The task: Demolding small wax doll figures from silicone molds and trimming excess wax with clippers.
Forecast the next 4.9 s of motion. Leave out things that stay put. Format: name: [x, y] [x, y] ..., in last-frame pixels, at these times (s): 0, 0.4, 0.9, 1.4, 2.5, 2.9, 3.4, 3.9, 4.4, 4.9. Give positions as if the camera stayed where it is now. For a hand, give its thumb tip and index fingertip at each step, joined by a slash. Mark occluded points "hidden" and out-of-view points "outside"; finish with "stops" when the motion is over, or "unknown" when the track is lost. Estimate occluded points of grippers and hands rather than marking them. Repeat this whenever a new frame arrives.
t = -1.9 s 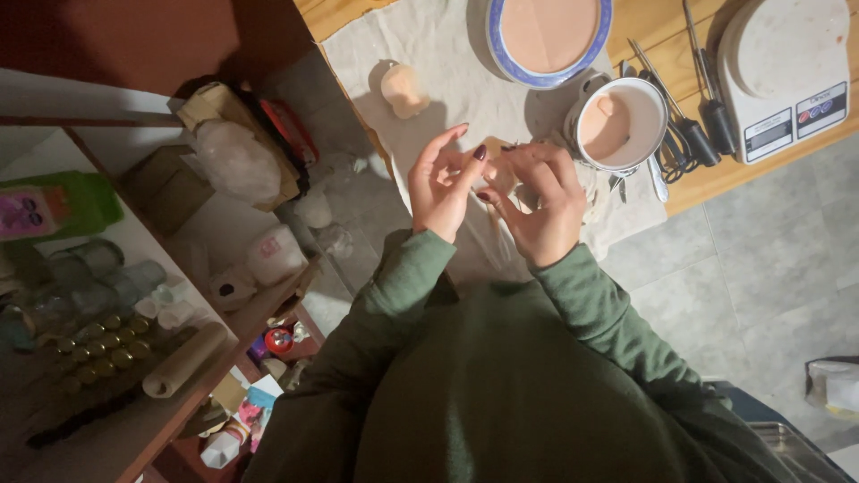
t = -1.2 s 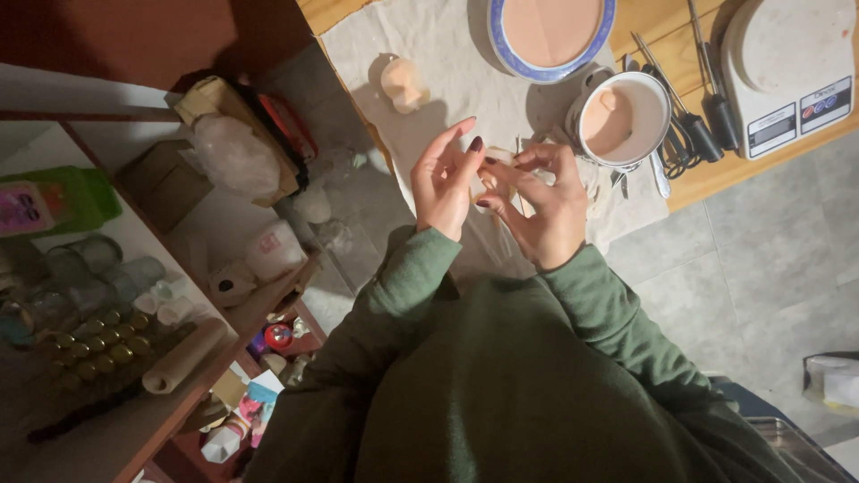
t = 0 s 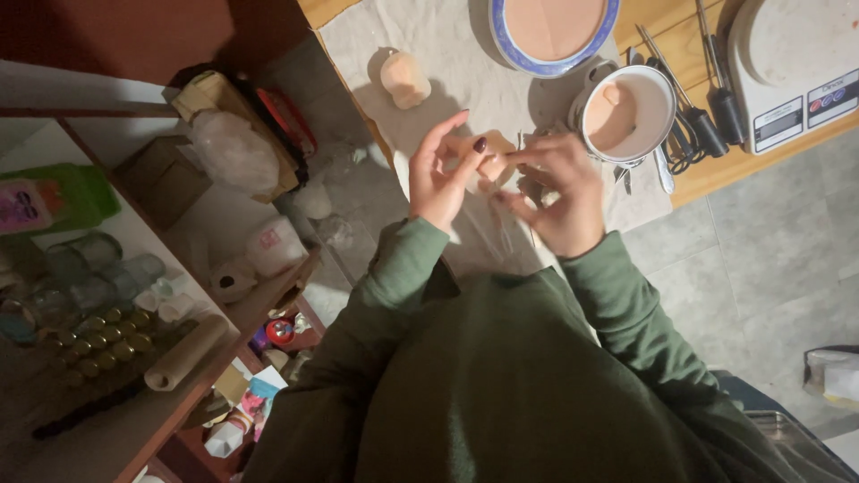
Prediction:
yellowish silicone mold: [493, 158] [496, 159] [499, 154] [498, 156] [493, 140] [494, 144] [487, 140] [482, 128] [486, 127] [504, 138]
peach wax doll with curly hair: [493, 166] [499, 165] [503, 162] [502, 164] [510, 159] [518, 157] [519, 160] [509, 164] [518, 156] [530, 153]
left hand: [482, 149]/[467, 114] [466, 151]/[472, 132] [466, 168]/[477, 158] [464, 171]/[478, 152] [474, 165]/[474, 140] [471, 164]/[473, 143] [473, 158]/[470, 136] [491, 159]/[466, 135] [485, 162]/[467, 135] [497, 167]/[484, 128]
right hand: [500, 197]/[510, 156] [530, 156]/[511, 147] [542, 153]/[511, 144] [542, 154]/[514, 147] [491, 182]/[538, 129] [500, 175]/[538, 129] [497, 185]/[530, 142] [501, 185]/[528, 150] [515, 179]/[543, 140] [528, 165]/[541, 140]

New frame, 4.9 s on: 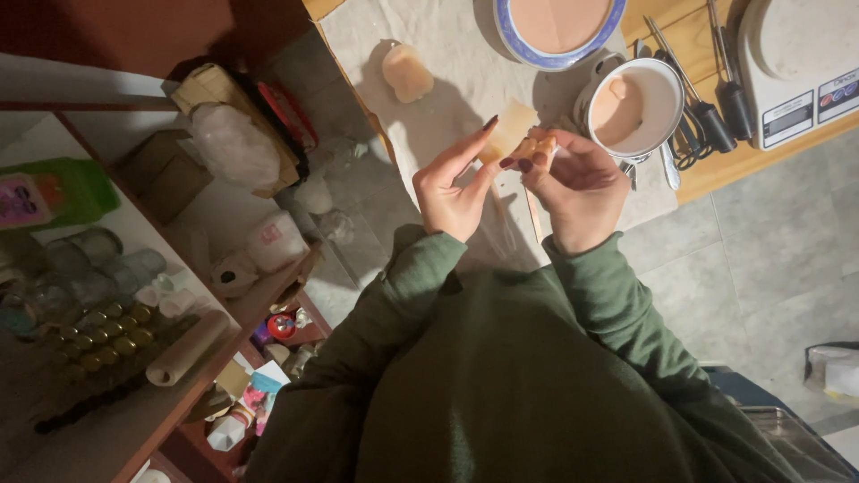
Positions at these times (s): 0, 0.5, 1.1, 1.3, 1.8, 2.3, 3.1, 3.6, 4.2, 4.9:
yellowish silicone mold: [507, 133] [513, 141] [440, 149] [412, 149] [399, 146] [442, 148] [637, 275] [615, 261] [592, 243] [561, 237]
peach wax doll with curly hair: [534, 149] [543, 155] [559, 128] [497, 123] [487, 108] stops
left hand: [500, 162]/[487, 122] [501, 167]/[495, 131] [431, 160]/[424, 144] [404, 161]/[400, 145] [393, 157]/[390, 140] [420, 158]/[418, 140] [635, 284]/[648, 224] [582, 236]/[597, 208] [562, 212]/[574, 199] [544, 200]/[546, 195]
right hand: [532, 160]/[545, 135] [539, 164]/[549, 140] [552, 137]/[566, 111] [488, 120]/[498, 102] [492, 157]/[512, 124] [555, 188]/[534, 187] [640, 275]/[687, 255] [676, 248]/[700, 261] [655, 235]/[662, 236] [585, 221]/[580, 211]

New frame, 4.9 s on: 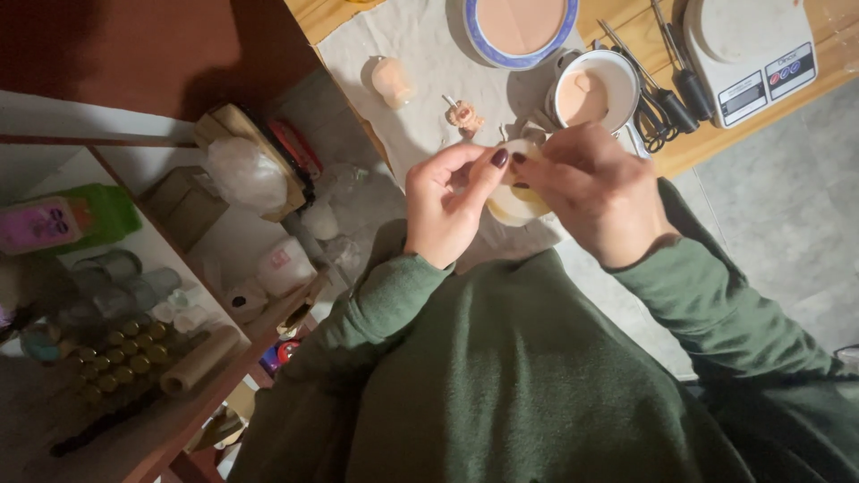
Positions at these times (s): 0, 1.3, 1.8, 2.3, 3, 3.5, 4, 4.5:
yellowish silicone mold: [518, 192] [480, 253] [477, 247] [452, 217] [498, 184] [586, 182] [661, 144] [580, 129]
left hand: [500, 159]/[503, 160] [469, 243]/[471, 231] [464, 242]/[469, 225] [431, 223]/[429, 199] [475, 194]/[474, 144] [578, 208]/[571, 155] [647, 155]/[656, 146] [569, 172]/[565, 142]
right hand: [536, 174]/[529, 163] [474, 245]/[471, 231] [475, 234]/[466, 219] [490, 154]/[487, 148] [521, 217]/[519, 161] [619, 208]/[664, 180] [707, 137]/[701, 118] [626, 134]/[622, 102]

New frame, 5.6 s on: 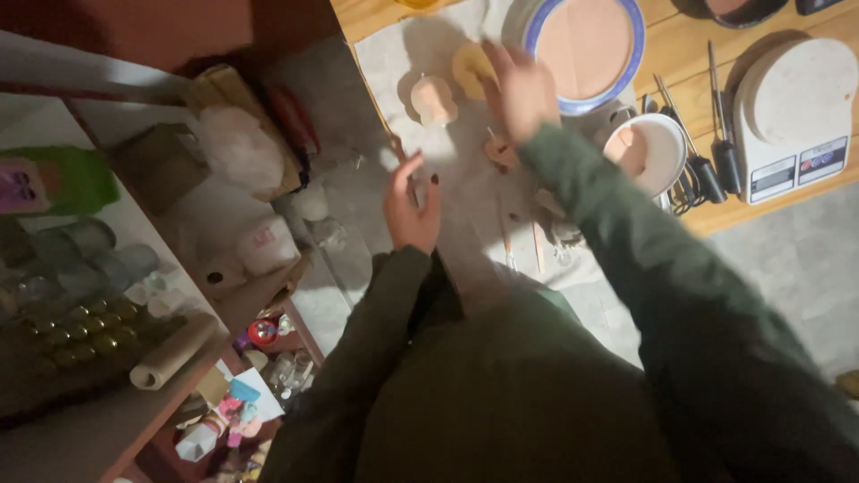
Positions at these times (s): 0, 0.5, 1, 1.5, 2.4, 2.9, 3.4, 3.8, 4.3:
yellowish silicone mold: [474, 70] [525, 69] stops
peach wax doll with curly hair: [501, 153] [516, 148] [653, 194] [677, 249] [685, 313] [680, 287] [668, 248] [657, 249] [668, 264]
left hand: [433, 180]/[419, 155] [463, 177]/[463, 151] [684, 296]/[747, 251] [705, 394]/[785, 370] outside/[817, 458] [715, 421]/[762, 382] [701, 375]/[742, 285] [695, 368]/[727, 275] [696, 383]/[724, 278]
right hand: [485, 82]/[486, 44] [516, 181]/[558, 142] [638, 294]/[742, 278] [668, 361]/[752, 359] [643, 392]/[777, 448] [671, 389]/[754, 394] [730, 325]/[734, 302] [784, 320]/[795, 303] [779, 381]/[773, 357]

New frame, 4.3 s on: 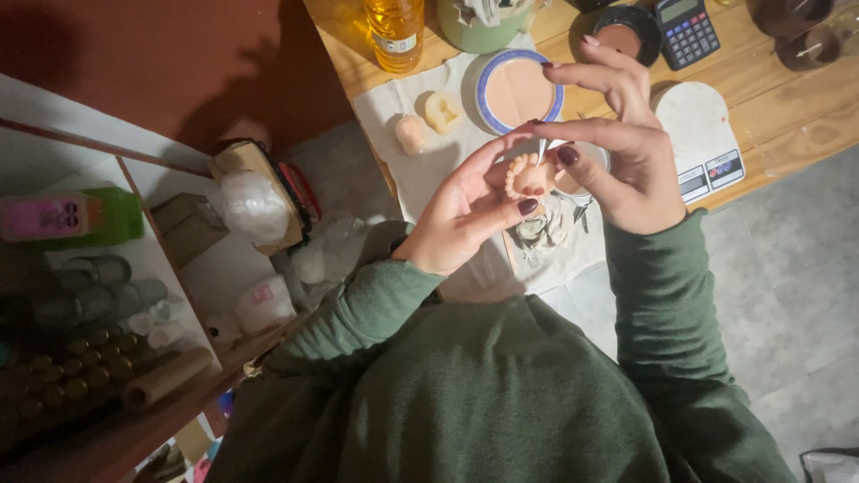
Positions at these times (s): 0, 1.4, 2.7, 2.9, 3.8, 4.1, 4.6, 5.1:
peach wax doll with curly hair: [530, 180] [517, 233] [446, 145] stops
translucent whitish silicone mold: [411, 134] [411, 134] [512, 170] [570, 168] [588, 211] [585, 229] [586, 235] [575, 201]
small peach wax figure: [411, 133] [411, 133] [516, 171] [577, 171] [596, 212] [590, 230] [589, 239] [578, 205]
left hand: [527, 207]/[529, 132] [509, 259]/[522, 230] [511, 192]/[504, 105] [515, 171]/[539, 83] [597, 228]/[589, 187] [585, 242]/[582, 201] [574, 247]/[583, 205] [577, 243]/[569, 207]
right hand: [554, 160]/[535, 132] [547, 204]/[541, 187] [529, 180]/[523, 155] [599, 180]/[597, 152] [620, 231]/[615, 194] [623, 245]/[617, 208] [639, 249]/[619, 206] [605, 244]/[597, 203]

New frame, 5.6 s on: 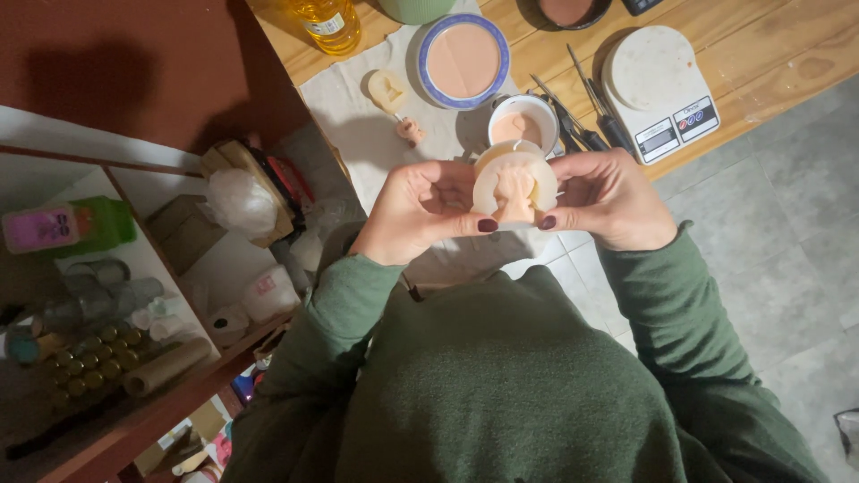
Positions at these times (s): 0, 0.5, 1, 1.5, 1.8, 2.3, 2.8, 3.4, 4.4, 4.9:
translucent whitish silicone mold: [514, 185] [513, 177] [491, 196] [476, 189] [476, 191] [435, 180] [394, 174] [393, 180] [405, 193] [408, 191]
small peach wax figure: [515, 192] [516, 175] hidden hidden hidden hidden hidden hidden [401, 184] [405, 183]
left hand: [485, 226]/[491, 185] [496, 235]/[480, 134] [479, 215]/[480, 166] [461, 206]/[452, 166] [456, 207]/[447, 174] [421, 194]/[410, 168] [389, 179]/[378, 165] [388, 183]/[381, 172] [398, 209]/[393, 199] [400, 205]/[396, 195]
right hand: [543, 224]/[532, 184] [541, 211]/[528, 169] [507, 234]/[500, 155] [487, 205]/[494, 164] [488, 202]/[496, 167] [451, 184]/[451, 158] [402, 170]/[402, 157] [407, 176]/[405, 163] [417, 194]/[419, 184] [418, 190]/[420, 184]

